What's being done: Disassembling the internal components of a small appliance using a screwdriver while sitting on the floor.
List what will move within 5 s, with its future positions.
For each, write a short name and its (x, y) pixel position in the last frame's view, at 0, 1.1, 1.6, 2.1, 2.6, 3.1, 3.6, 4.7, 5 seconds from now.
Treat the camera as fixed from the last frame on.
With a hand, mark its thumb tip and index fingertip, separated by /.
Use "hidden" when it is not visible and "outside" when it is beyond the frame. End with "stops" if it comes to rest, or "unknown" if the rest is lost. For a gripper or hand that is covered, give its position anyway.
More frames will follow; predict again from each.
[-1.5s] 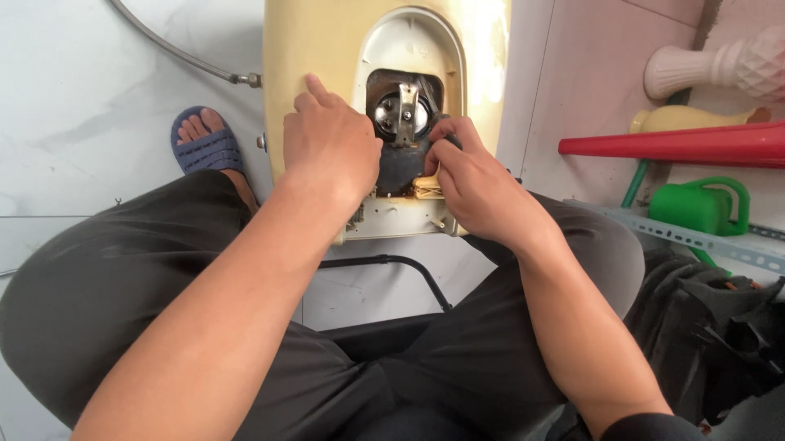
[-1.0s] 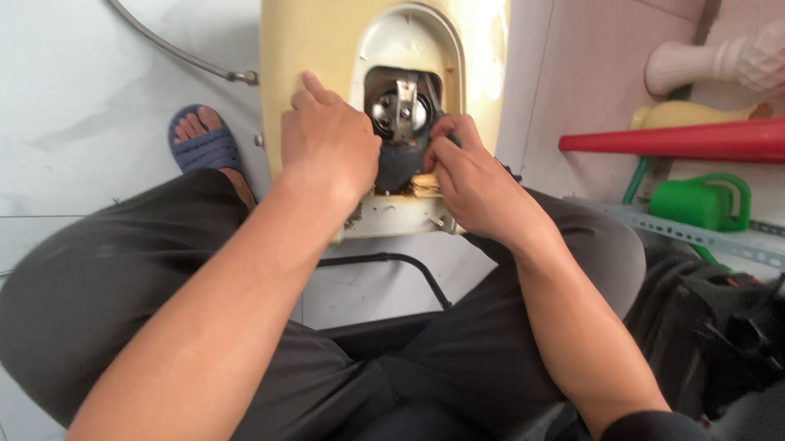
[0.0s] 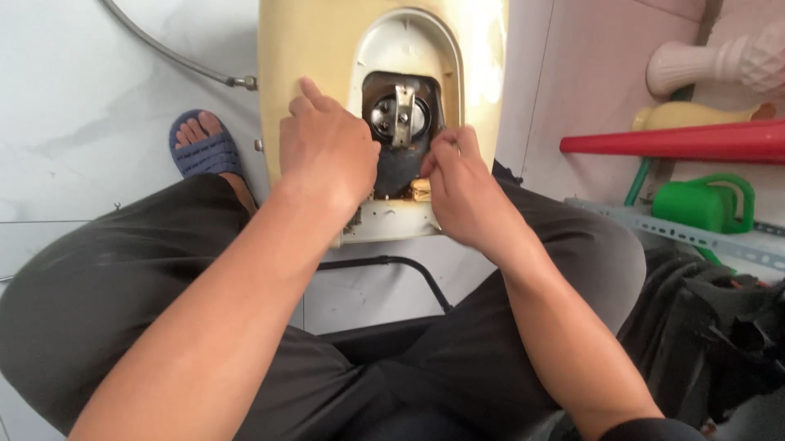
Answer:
black and orange screwdriver: (453, 147) (455, 68) (457, 50) (381, 127) (386, 90) (387, 94) (390, 98) (398, 116) (402, 123)
cream-yellow water heater: (383, 100) (384, 105) (374, 109) (360, 111) (367, 93) stops
left hand: (370, 142)/(325, 115) (371, 142)/(326, 113) (431, 55)/(453, 36) (384, 114)/(375, 106) (386, 103)/(377, 97) (374, 107)/(383, 82) (379, 112)/(383, 91) (385, 132)/(383, 126) (388, 132)/(390, 124)
right hand: (434, 169)/(424, 178) (424, 58)/(438, 66) (449, 54)/(456, 53) (456, 122)/(482, 96) (440, 128)/(488, 101) (441, 124)/(489, 95) stops

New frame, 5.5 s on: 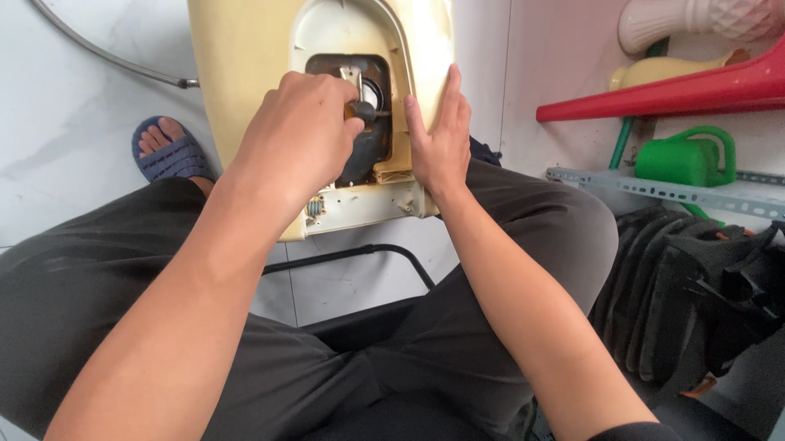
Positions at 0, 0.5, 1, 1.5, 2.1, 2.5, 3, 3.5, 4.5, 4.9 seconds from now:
left hand: (348, 126)/(349, 112) (348, 131)/(349, 110) (348, 132)/(350, 106) (345, 137)/(347, 113) (344, 131)/(342, 104) (342, 141)/(344, 116) (339, 134)/(341, 107) (338, 136)/(342, 110) (349, 132)/(349, 105) (350, 133)/(351, 107)

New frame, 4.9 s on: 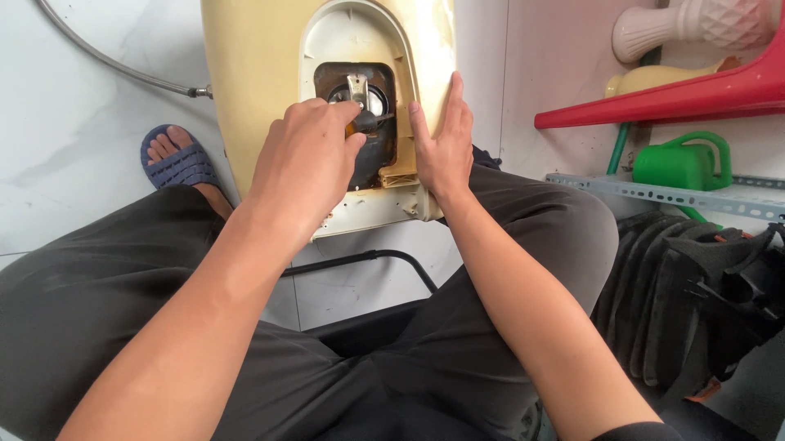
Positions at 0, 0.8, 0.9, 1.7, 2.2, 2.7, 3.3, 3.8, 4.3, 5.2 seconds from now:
black and orange screwdriver: (362, 123) (371, 126) (363, 126) (371, 120) (376, 120) (374, 115) (371, 122) (363, 126) (370, 126) (380, 125)
left hand: (351, 141)/(351, 116) (360, 145)/(355, 131) (353, 145)/(353, 122) (361, 140)/(355, 132) (365, 137)/(360, 122) (363, 139)/(357, 128) (364, 140)/(363, 120) (358, 145)/(353, 133) (362, 143)/(362, 116) (370, 140)/(367, 113)

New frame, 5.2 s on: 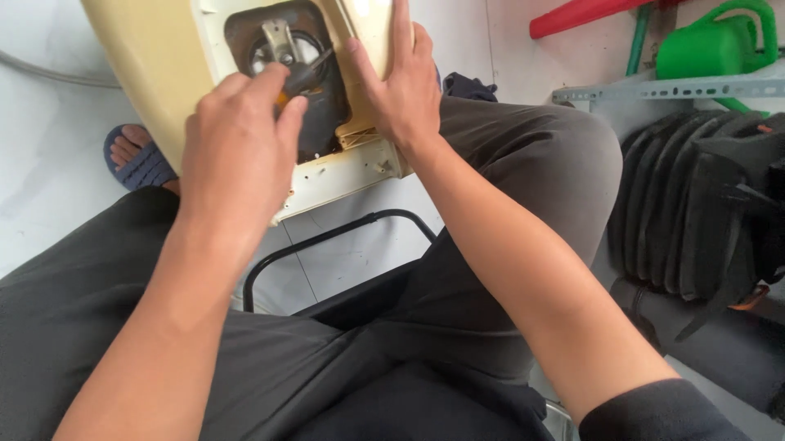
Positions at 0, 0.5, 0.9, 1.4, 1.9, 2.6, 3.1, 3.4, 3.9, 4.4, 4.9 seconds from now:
black and orange screwdriver: (298, 80) (297, 87) (292, 86) (295, 77) (291, 81) (293, 65) (297, 64) (301, 61) (294, 58) (287, 53) (286, 50)
left hand: (291, 101)/(279, 69) (293, 113)/(285, 77) (290, 112)/(281, 76) (293, 109)/(283, 75) (291, 109)/(279, 76) (292, 97)/(279, 67) (290, 98)/(280, 74) (294, 94)/(282, 70) (291, 87)/(277, 60) (284, 79)/(272, 56) (285, 75)/(274, 57)

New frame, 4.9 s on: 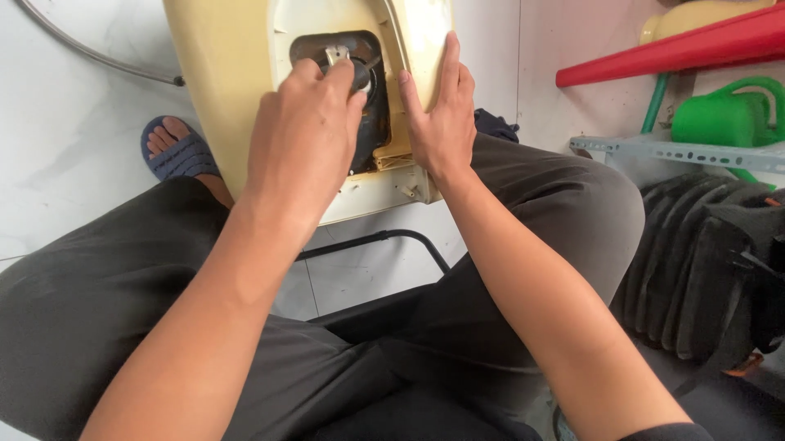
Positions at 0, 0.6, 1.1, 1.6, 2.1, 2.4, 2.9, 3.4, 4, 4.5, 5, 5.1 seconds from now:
black and orange screwdriver: (358, 76) (348, 73) (350, 71) (334, 62) (343, 67) (340, 67) (339, 67) (345, 68) (342, 71) (336, 71) (342, 83) (350, 85)
left hand: (353, 98)/(345, 80) (344, 92)/(336, 57) (345, 88)/(336, 72) (337, 85)/(324, 69) (341, 89)/(329, 64) (340, 87)/(328, 61) (340, 88)/(327, 65) (344, 88)/(329, 60) (343, 94)/(331, 75) (340, 96)/(326, 70) (344, 104)/(325, 102) (351, 104)/(327, 96)

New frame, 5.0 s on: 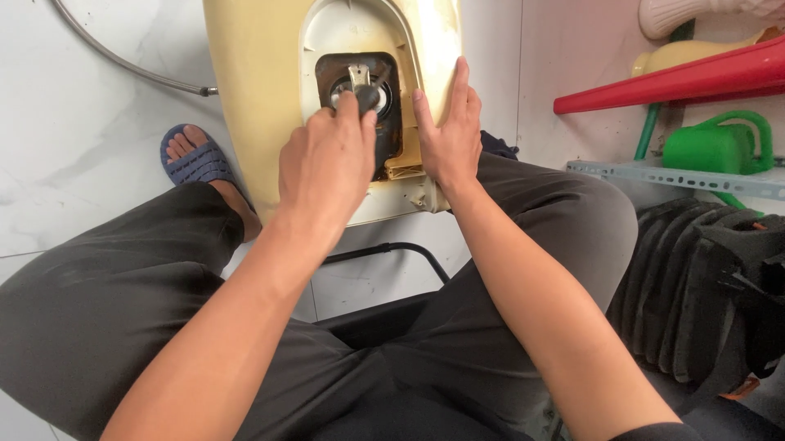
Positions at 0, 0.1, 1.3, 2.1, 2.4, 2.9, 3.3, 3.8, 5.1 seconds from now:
black and orange screwdriver: (365, 98) (373, 100) (370, 93) (366, 92) (370, 93) (382, 97) (382, 98) (370, 91) (353, 80)
left hand: (367, 116)/(349, 115) (373, 118)/(351, 110) (370, 119)/(350, 97) (374, 116)/(344, 97) (386, 118)/(349, 96) (396, 134)/(362, 107) (383, 133)/(360, 99) (358, 111)/(346, 96) (338, 100)/(334, 80)

